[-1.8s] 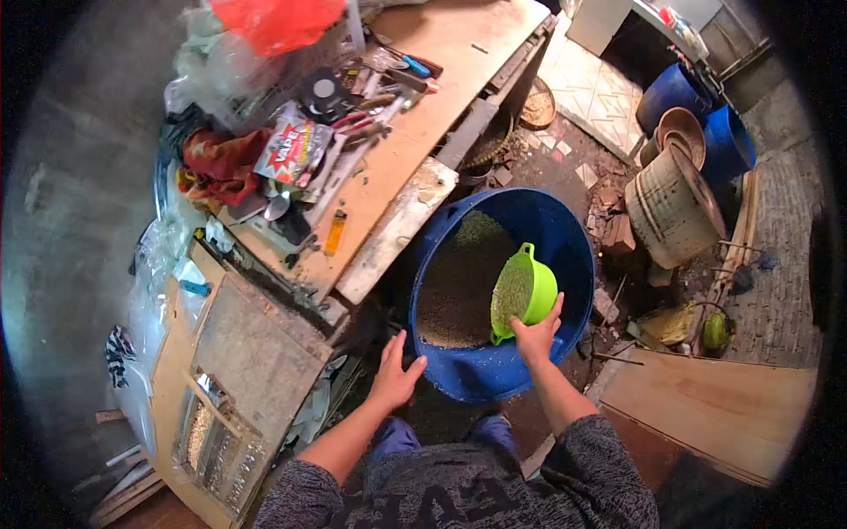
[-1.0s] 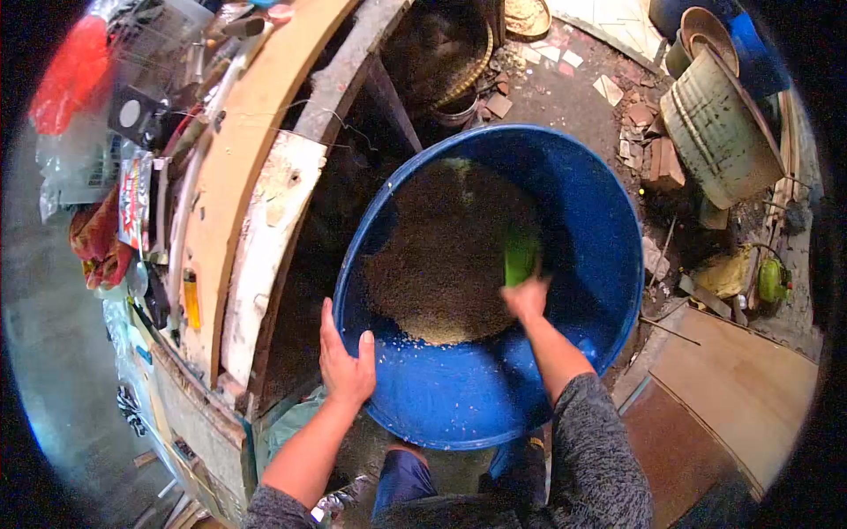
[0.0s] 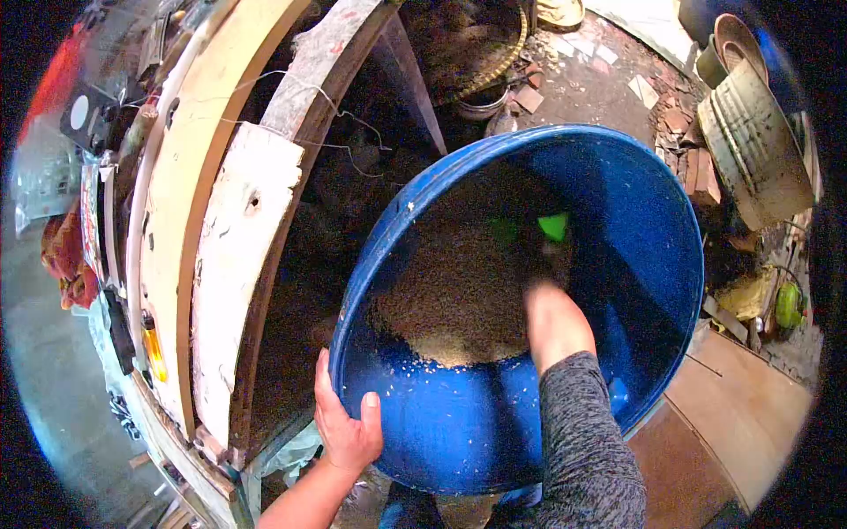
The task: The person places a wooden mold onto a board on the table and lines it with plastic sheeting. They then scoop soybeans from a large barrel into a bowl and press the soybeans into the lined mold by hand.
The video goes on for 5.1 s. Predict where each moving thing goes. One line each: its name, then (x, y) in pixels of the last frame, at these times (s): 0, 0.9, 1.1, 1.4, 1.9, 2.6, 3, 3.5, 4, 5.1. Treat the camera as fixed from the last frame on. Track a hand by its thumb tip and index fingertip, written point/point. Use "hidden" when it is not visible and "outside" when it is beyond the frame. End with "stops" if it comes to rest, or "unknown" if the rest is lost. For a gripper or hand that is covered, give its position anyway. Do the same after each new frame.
green plastic colander bowl: (529, 231) (455, 254) (523, 222) (523, 311) (501, 273) (468, 319) (445, 309) (451, 361) (534, 439) outside
left hand: (370, 395)/(320, 353) (366, 396)/(320, 355) (365, 395)/(320, 354) (367, 394)/(321, 354) (370, 394)/(322, 355) (365, 394)/(318, 356) (366, 397)/(321, 357) (357, 398)/(320, 357) (377, 464)/(323, 415) outside
right hand: (505, 242)/(534, 220) (468, 292)/(494, 260) (509, 285)/(536, 259) (501, 346)/(526, 322) (461, 312)/(487, 299) (476, 324)/(487, 322) (445, 340)/(466, 323) (490, 373)/(487, 327) (563, 472)/(597, 423) unknown

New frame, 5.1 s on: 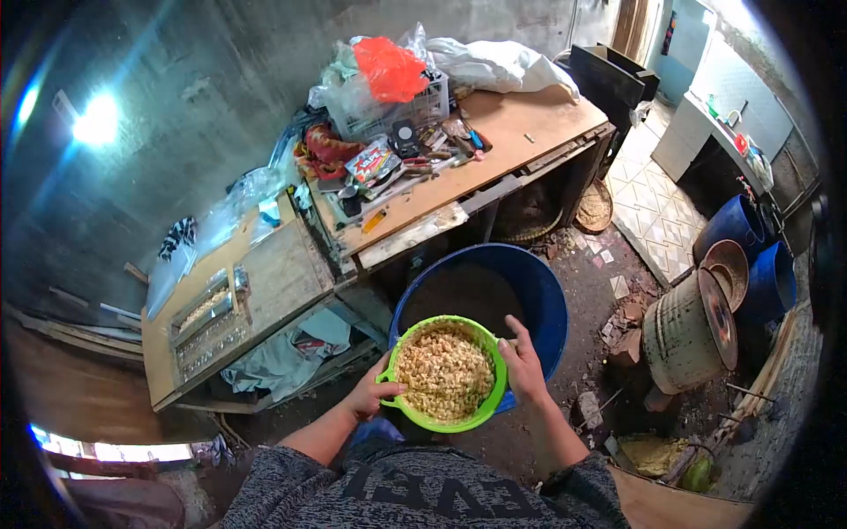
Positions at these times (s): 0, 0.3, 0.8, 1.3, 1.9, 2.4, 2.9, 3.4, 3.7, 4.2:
green plastic colander bowl: (447, 374) (426, 376) (283, 405) (232, 405) (188, 401) (180, 376) (161, 354) (161, 343) stops
left hand: (404, 386)/(403, 347) (370, 372)/(385, 355) (256, 424)/(248, 386) (210, 416)/(217, 402) (167, 423)/(176, 413) (166, 403)/(177, 396) (151, 369)/(165, 362) (148, 354)/(166, 350) (148, 353)/(164, 348) (147, 350)/(161, 344)
right hand: (501, 343)/(507, 322) (477, 343)/(471, 337) (329, 381)/(327, 366) (261, 362)/(266, 350) (253, 384)/(255, 384) (189, 363)/(188, 320) (155, 351)/(176, 311) (155, 335)/(178, 307) stops

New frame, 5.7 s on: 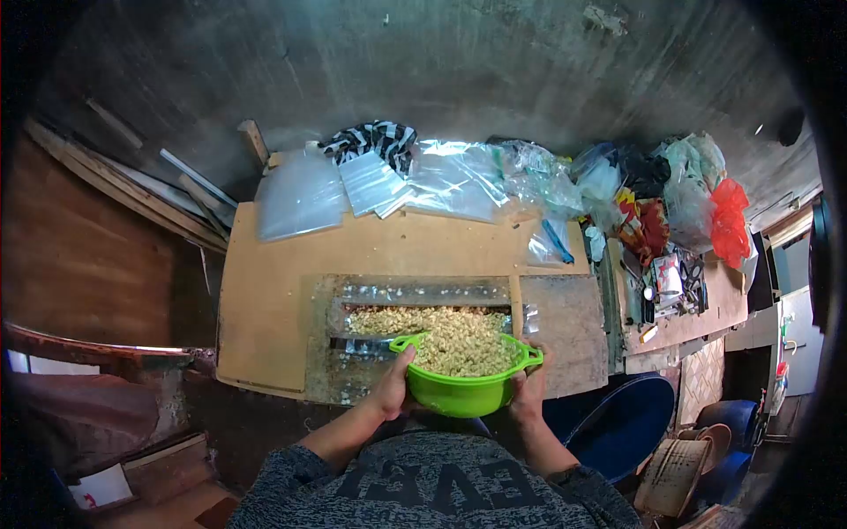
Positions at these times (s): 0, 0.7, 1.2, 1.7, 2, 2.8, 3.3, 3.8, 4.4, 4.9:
green plastic colander bowl: (464, 370) (467, 371) (415, 377) (376, 375) (372, 376) (393, 376) (436, 379) (487, 372) (432, 386) (359, 404)
left hand: (408, 348)/(432, 349) (407, 351)/(431, 347) (354, 357)/(381, 349) (318, 354)/(346, 345) (317, 355)/(344, 346) (336, 354)/(361, 347) (379, 362)/(399, 354) (434, 350)/(449, 347) (389, 406)/(397, 374) (326, 427)/(323, 394)
right hand: (516, 380)/(535, 340) (520, 377)/(533, 336) (466, 382)/(487, 337) (419, 384)/(450, 340) (411, 386)/(444, 341) (433, 382)/(464, 342) (490, 394)/(504, 348) (542, 380)/(550, 343) (500, 374)/(511, 348) (340, 397)/(346, 381)

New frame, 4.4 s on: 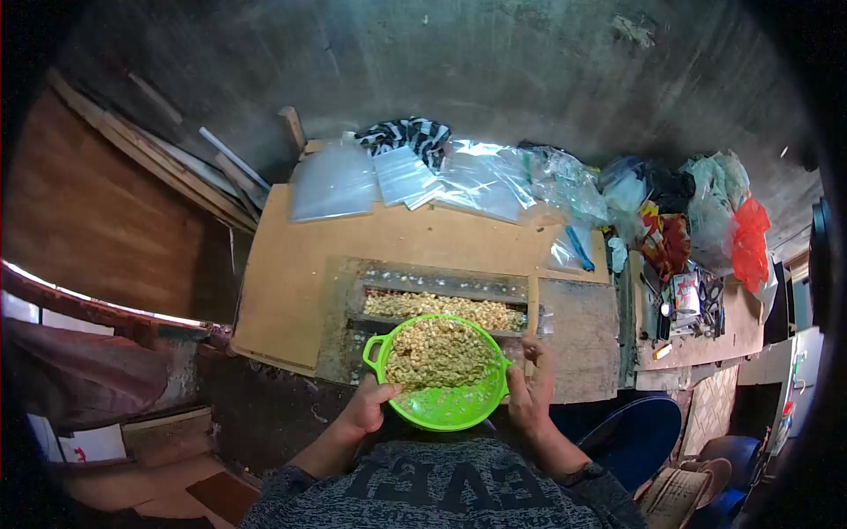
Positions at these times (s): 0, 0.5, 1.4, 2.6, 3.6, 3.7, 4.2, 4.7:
green plastic colander bowl: (441, 372) (367, 382) (325, 368) (309, 371) stops
left hand: (396, 386)/(408, 357) (331, 400)/(333, 368) (288, 385)/(295, 352) (269, 391)/(273, 367) (284, 392)/(283, 354) (283, 392)/(282, 353) (279, 383)/(283, 355) (276, 386)/(277, 351)
right hand: (509, 367)/(523, 342) (349, 374)/(357, 361) (336, 325)/(324, 336) (384, 304)/(387, 295) (293, 380)/(298, 370) (289, 388)/(293, 381) (320, 339)/(317, 350) (369, 291)/(375, 291)

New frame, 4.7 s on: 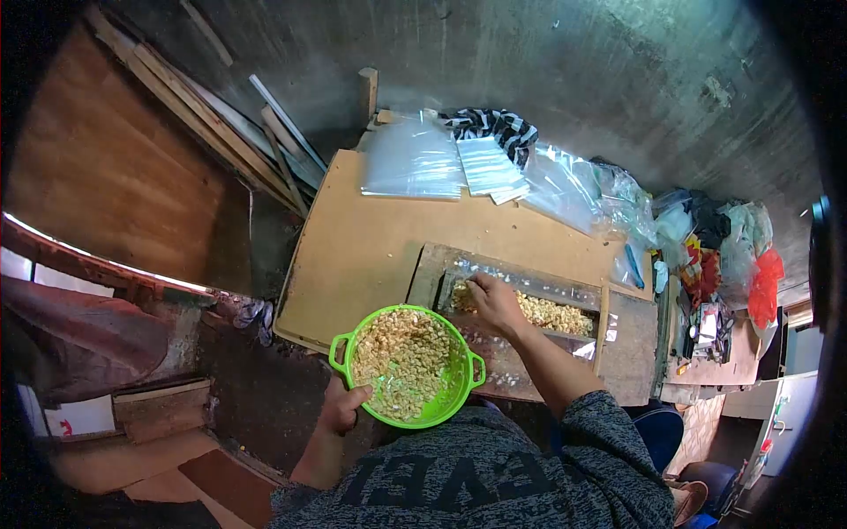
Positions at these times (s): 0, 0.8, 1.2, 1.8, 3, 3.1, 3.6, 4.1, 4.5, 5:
green plastic colander bowl: (408, 366) (406, 367) (406, 367) (413, 365) (438, 368) (441, 368) (457, 370) (458, 369) (446, 372) (421, 371)
left hand: (366, 388)/(360, 344) (364, 392)/(359, 345) (362, 391)/(360, 348) (371, 390)/(367, 345) (394, 389)/(394, 347) (398, 391)/(396, 349) (419, 394)/(412, 346) (416, 392)/(413, 347) (405, 396)/(401, 350) (379, 394)/(375, 353)
right hand: (470, 285)/(471, 285) (462, 305)/(463, 292) (478, 306)/(480, 293) (483, 315)/(486, 301) (544, 317)/(548, 307) (537, 319)/(542, 308) (555, 324)/(559, 311) (569, 323)/(572, 316) (517, 325)/(511, 308) (482, 319)/(478, 305)

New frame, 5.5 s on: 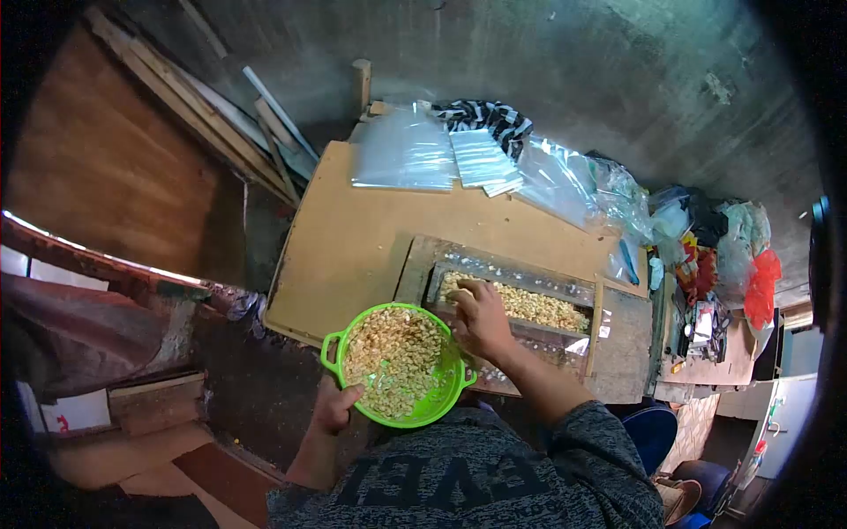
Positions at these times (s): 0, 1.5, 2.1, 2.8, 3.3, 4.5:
green plastic colander bowl: (398, 365) (520, 383) (516, 382) (524, 383) (528, 383) (522, 387)
flat wooden stick: (594, 329) (594, 329) (594, 329) (607, 321) (627, 327) (627, 327)
left hand: (360, 389)/(354, 341) (488, 404)/(479, 358) (484, 406)/(474, 360) (495, 407)/(486, 361) (505, 409)/(493, 359) (497, 414)/(480, 369)
right hand: (457, 317)/(449, 298) (537, 353)/(522, 357) (582, 303)/(578, 306) (596, 315)/(595, 302) (530, 362)/(521, 343) (579, 309)/(576, 307)

